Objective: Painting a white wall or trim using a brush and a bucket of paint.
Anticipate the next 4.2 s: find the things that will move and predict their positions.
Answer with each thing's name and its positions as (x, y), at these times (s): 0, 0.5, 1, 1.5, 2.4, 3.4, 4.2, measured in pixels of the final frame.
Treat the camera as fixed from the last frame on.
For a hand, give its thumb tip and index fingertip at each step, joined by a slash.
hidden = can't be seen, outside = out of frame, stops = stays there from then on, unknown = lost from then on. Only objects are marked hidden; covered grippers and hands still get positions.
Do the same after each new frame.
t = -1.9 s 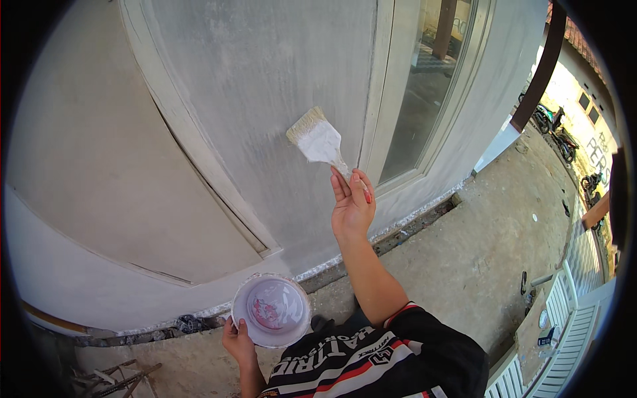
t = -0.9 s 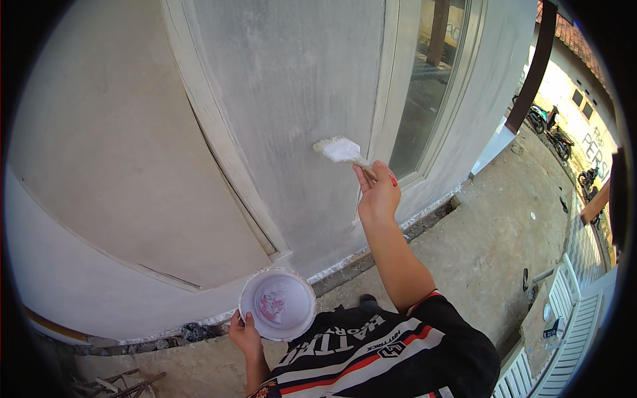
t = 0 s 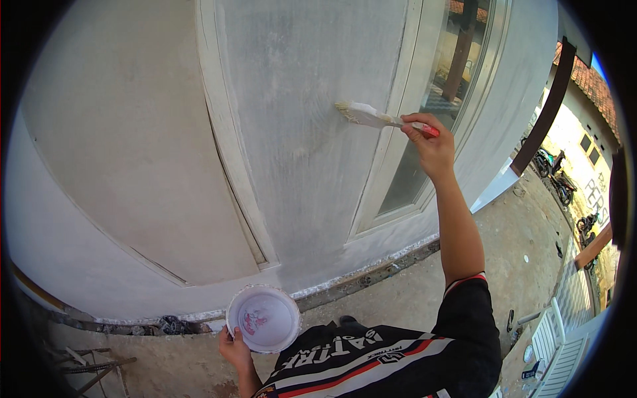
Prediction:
wide paintbrush with red-tipped handle: (374, 117) (352, 109) (331, 212) (345, 98) (375, 109) (348, 214) (345, 186)
small plastic paint bucket: (263, 318) (278, 318) (277, 321) (276, 320) (258, 328) (244, 335) (254, 333)
left hand: (236, 330)/(230, 323) (251, 333)/(244, 327) (253, 337)/(245, 331) (254, 337)/(246, 330) (233, 342)/(226, 335) (217, 342)/(212, 335) (227, 344)/(221, 336)
right hand: (408, 123)/(408, 114) (358, 155)/(355, 149) (338, 236)/(334, 231) (362, 121)/(359, 109) (400, 127)/(403, 126) (362, 233)/(361, 233) (354, 193)/(357, 190)

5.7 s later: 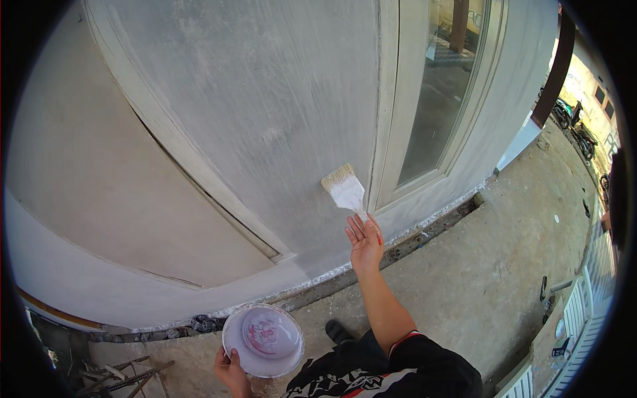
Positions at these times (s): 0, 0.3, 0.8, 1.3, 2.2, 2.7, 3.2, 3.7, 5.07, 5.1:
wide paintbrush with red-tipped handle: (350, 197) (353, 231) (341, 161) outside (351, 213) (360, 140) (361, 83) (365, 200) (337, 121) (337, 125)
small plastic paint bucket: (263, 339) (270, 338) (276, 336) (274, 338) (265, 347) (274, 337) (268, 336) (268, 338) (287, 349) (289, 349)
left hand: (234, 351)/(228, 343) (240, 348)/(234, 339) (248, 347)/(240, 337) (246, 349)/(238, 342) (237, 358)/(230, 349) (244, 348)/(238, 340) (239, 348)/(233, 340) (240, 346)/(232, 337) (260, 367)/(251, 360) (261, 368)/(253, 361)
right hand: (371, 223)/(367, 214) (363, 244)/(363, 239) (367, 177)/(364, 166) (380, 20)/(367, 9) (366, 227)/(364, 218) (386, 147)/(378, 143) (402, 127)/(392, 107) (384, 225)/(377, 218) (354, 149)/(343, 165) (353, 155)/(343, 170)

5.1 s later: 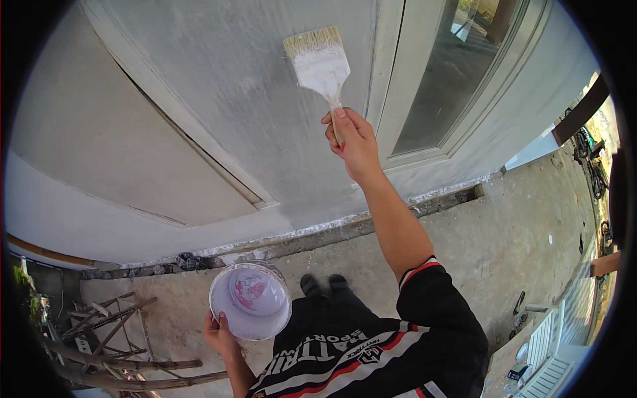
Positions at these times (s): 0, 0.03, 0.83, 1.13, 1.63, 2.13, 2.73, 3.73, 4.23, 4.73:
wide paintbrush with red-tipped handle: (325, 80) (326, 83) (333, 206) (335, 221) (340, 189) (345, 146) (344, 213) outside (319, 96) (328, 200)
small plastic paint bucket: (250, 299) (251, 300) (270, 295) (278, 300) (275, 297) (267, 290) (285, 296) (252, 299) (230, 312) (231, 309)
left hand: (222, 313)/(215, 306) (223, 314)/(216, 307) (245, 302)/(239, 298) (253, 305)/(248, 302) (250, 305)/(247, 301) (242, 297)/(238, 291) (263, 305)/(254, 300) (230, 312)/(223, 303) (211, 328)/(203, 321) unknown
right hand: (339, 111)/(325, 125) (338, 117)/(325, 130) (337, 218)/(333, 223) (337, 230)/(334, 237) (346, 202)/(342, 211) (353, 175)/(344, 182) (347, 225)/(343, 230) outside/(345, 21) (333, 130)/(321, 139) (330, 207)/(327, 216)

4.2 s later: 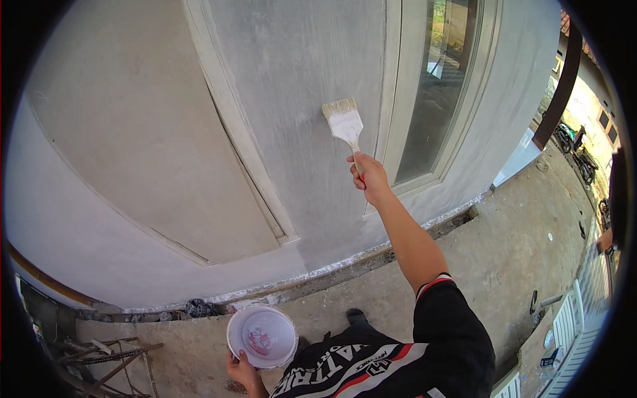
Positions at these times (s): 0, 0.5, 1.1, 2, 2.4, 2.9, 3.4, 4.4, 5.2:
wide paintbrush with red-tipped handle: (347, 128) (348, 224) (348, 27) (349, 213) (341, 207) (323, 25) (331, 130) (324, 149) (320, 171)
right hand: (359, 153)/(350, 161) (350, 231)/(348, 238) (376, 43)/(364, 57) (356, 226)/(353, 233) (347, 214)/(345, 222) (355, 40)/(342, 57) (341, 156)/(333, 165) (339, 154)/(334, 167) (328, 193)/(322, 201)

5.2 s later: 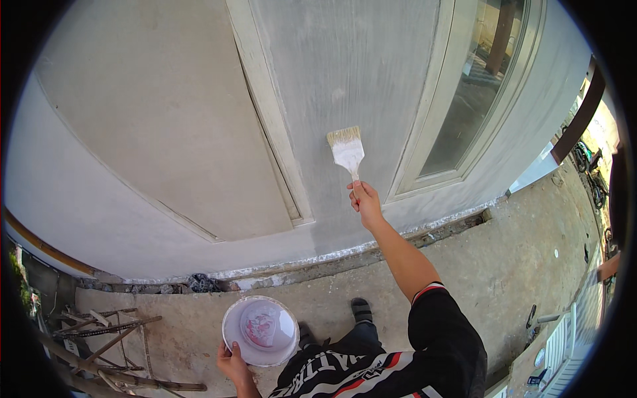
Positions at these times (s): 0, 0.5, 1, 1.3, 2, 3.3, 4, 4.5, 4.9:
wide paintbrush with red-tipped handle: (349, 156) (345, 217) (339, 42) (325, 41) (334, 225) (326, 193) (336, 213) (347, 46) (348, 130)
small plastic paint bucket: (260, 330) (256, 334) (261, 325) (259, 330) (246, 341) (245, 345) (253, 336) (260, 325) (260, 329)
left hand: (235, 344)/(228, 337) (231, 347)/(223, 339) (235, 338)/(228, 331) (232, 342)/(225, 335) (221, 351)/(215, 344) (223, 357)/(216, 350) (230, 347)/(223, 340) (235, 339)/(227, 331) (235, 343)/(225, 335)
right hand: (356, 180)/(348, 189) (348, 227)/(344, 234) (367, 79)/(352, 98) (347, 77)/(329, 93) (337, 239)/(332, 246) (333, 213)/(327, 221) (341, 221)/(338, 230) (378, 86)/(358, 105) (358, 161)/(348, 173)

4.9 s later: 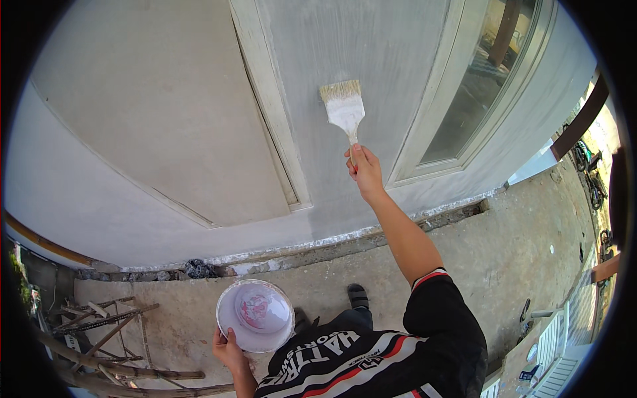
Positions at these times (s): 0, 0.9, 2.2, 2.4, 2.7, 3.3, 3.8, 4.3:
wide paintbrush with red-tipped handle: (346, 113) (357, 168) (354, 214) (357, 204) (373, 153) (403, 34) (365, 196) (378, 184)
small plastic paint bucket: (256, 315) (269, 303) (280, 319) (282, 316) (288, 304) (295, 304) (310, 307) (325, 299)
left hand: (231, 330)/(221, 322) (242, 317)/(234, 309) (257, 338)/(247, 330) (260, 334)/(249, 326) (262, 323)/(253, 315) (268, 322)/(259, 314) (285, 324)/(273, 317) (300, 318)/(289, 309)
right hand: (356, 144)/(345, 157) (364, 174)/(362, 186) (359, 225)/(357, 234) (362, 215)/(359, 224) (382, 160)/(380, 172) (419, 72)/(407, 87) (372, 213)/(368, 221) (381, 192)/(379, 202)

